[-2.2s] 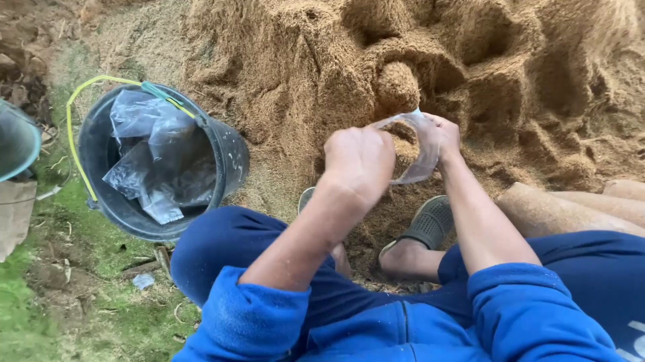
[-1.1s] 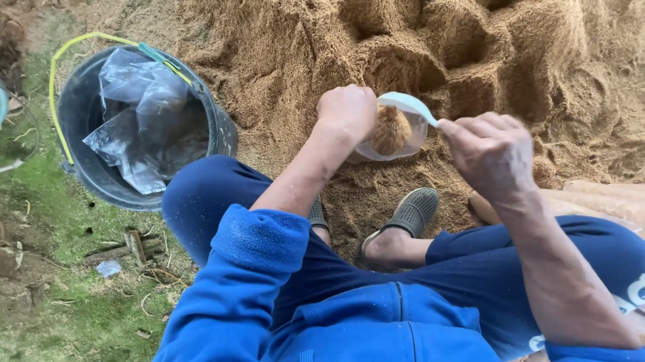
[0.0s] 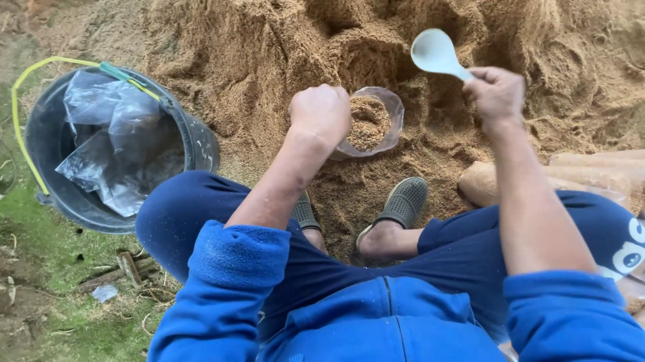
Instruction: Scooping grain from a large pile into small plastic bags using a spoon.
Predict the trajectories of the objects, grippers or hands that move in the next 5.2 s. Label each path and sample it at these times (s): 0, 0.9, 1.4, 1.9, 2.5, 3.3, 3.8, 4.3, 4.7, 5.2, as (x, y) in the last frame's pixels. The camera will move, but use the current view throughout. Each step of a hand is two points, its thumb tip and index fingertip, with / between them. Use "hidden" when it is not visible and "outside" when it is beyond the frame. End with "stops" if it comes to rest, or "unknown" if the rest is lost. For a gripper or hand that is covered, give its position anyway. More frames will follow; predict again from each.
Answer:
white plastic spoon: (443, 58) (416, 77) (403, 85) (416, 76) (400, 99) (391, 107) (431, 100) (418, 88) (406, 77) (427, 79)
right hand: (465, 86)/(465, 73) (383, 105)/(389, 103) (415, 96)/(414, 85) (448, 89)/(440, 78) (445, 114)/(435, 108) (434, 122)/(426, 116) (445, 122)/(442, 112) (392, 118)/(387, 117) (423, 90)/(421, 79) (466, 95)/(456, 81)

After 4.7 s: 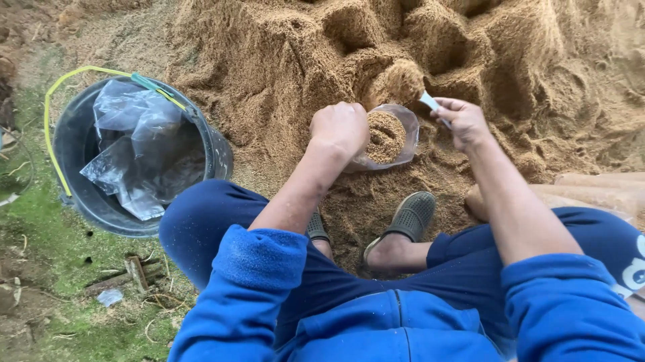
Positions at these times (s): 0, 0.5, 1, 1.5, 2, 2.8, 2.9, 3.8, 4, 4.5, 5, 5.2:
white plastic spoon: (420, 95) (445, 97) (424, 114) (406, 130) (424, 115) hidden hidden (446, 93) (427, 114) (402, 144) (401, 114) (403, 96)
right hand: (437, 107)/(435, 97) (484, 115)/(475, 100) (476, 138)/(463, 125) (446, 141)/(439, 142) (473, 127)/(459, 120) (410, 155)/(407, 156) (420, 118)/(406, 129) (480, 113)/(471, 99) (464, 136)/(454, 128) (444, 164)/(436, 159) (409, 142)/(422, 152) (413, 133)/(416, 145)

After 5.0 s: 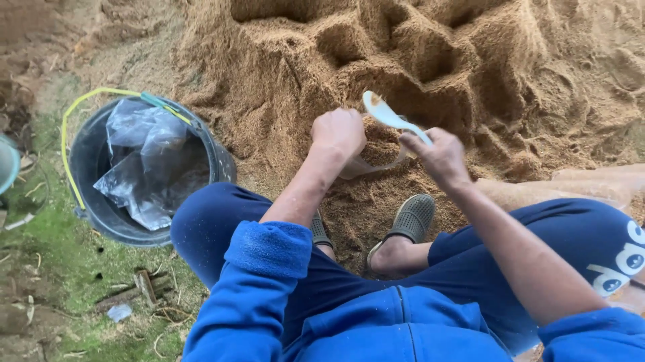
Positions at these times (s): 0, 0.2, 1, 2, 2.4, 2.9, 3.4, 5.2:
white plastic spoon: (389, 115) (390, 99) (385, 100) (403, 116) (391, 135) (399, 147) (399, 113) hidden
clear plastic bag with grain: (375, 147) (378, 139) (381, 141) (377, 148) (376, 155) (372, 147) (380, 149) (582, 72)
left hand: (353, 130)/(346, 134) (353, 127)/(341, 134) (353, 142)/(345, 149) (347, 142)/(343, 147) (350, 140)/(346, 147) (345, 139)/(341, 145) (349, 141)/(338, 145) (550, 46)/(523, 64)
right hand: (398, 140)/(412, 149) (402, 133)/(406, 144) (400, 130)/(412, 138) (440, 125)/(442, 140) (418, 141)/(423, 148) (425, 156)/(432, 164) (432, 137)/(432, 136) unknown

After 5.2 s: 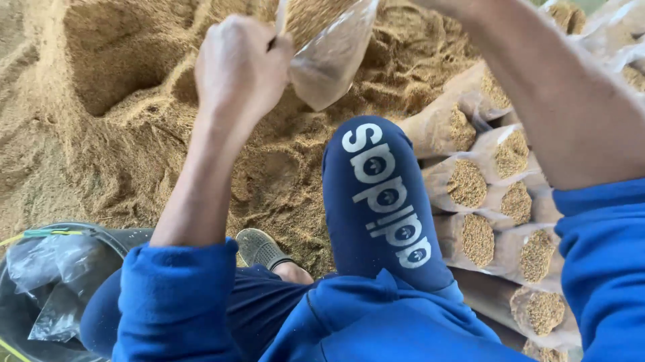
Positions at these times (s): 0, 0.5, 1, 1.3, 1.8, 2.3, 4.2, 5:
white plastic spoon: hidden outside outside outside outside outside hidden (270, 8)
clear plastic bag with grain: (324, 42) (463, 4) (498, 25) (500, 24) (508, 24) (507, 9) hidden hidden
empty clear plastic bag: hidden hidden hidden hidden hidden hidden (62, 228) (62, 215)
left hand: (281, 39)/(276, 64) (434, 16)/(432, 28) (474, 30)/outside (485, 22)/outside (494, 30)/(490, 37) (502, 12)/(479, 31) (105, 233)/(79, 227) (21, 208)/(24, 220)

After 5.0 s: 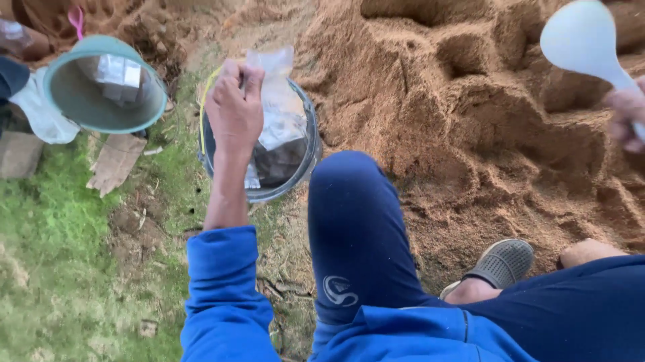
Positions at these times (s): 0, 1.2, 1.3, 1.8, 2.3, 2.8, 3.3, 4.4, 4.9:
white plastic spoon: (591, 48) outside outside outside (584, 31) (556, 43) (491, 83) (481, 78) (492, 79)
empty clear plastic bag: (274, 96) (519, 84) (546, 64) (502, 98) (483, 107) (473, 141) (479, 153) (476, 128) (476, 133)
left hand: (259, 72)/(254, 81) (472, 144)/(492, 91) (483, 132)/(502, 119) (449, 125)/(479, 99) (495, 67)/(457, 49) (472, 98)/(477, 91) (483, 117)/(487, 100) (465, 145)/(456, 150) (450, 110)/(443, 80)
right hand: (609, 98)/(610, 102) (557, 66)/(566, 83) (570, 58)/(571, 77) (595, 56)/(599, 58) (538, 91)/(543, 95) (531, 100)/(528, 93) (502, 123)/(506, 122) (508, 113)/(508, 117) (496, 116)/(498, 119)

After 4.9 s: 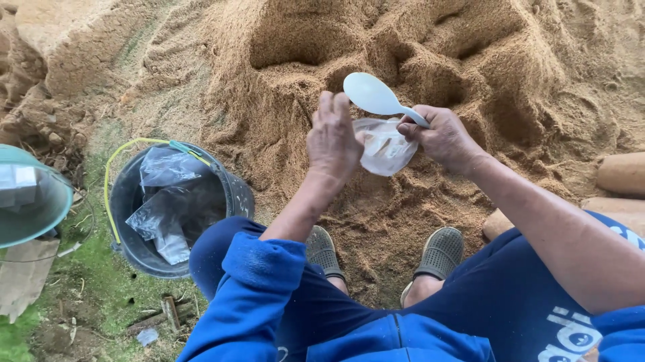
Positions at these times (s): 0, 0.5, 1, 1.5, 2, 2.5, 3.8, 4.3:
white plastic spoon: (381, 99) (370, 114) (367, 115) (349, 100) (352, 89) (344, 94) (446, 106) (448, 104)
empty clear plastic bag: (384, 146) (375, 149) (376, 156) (361, 147) (359, 161) (344, 148) (354, 76) (358, 126)
left hand: (359, 130)/(345, 106) (349, 130)/(347, 133) (340, 145)/(340, 144) (318, 141)/(314, 137) (318, 139)/(315, 141) (310, 134)/(311, 136) (304, 87)/(307, 91) (311, 112)/(320, 112)
right hand: (394, 128)/(397, 131) (396, 141)/(399, 113) (389, 146)/(389, 141) (387, 124)/(379, 121) (381, 122)/(376, 114) (379, 113)/(376, 110) (406, 135)/(412, 135) (418, 135)/(420, 137)

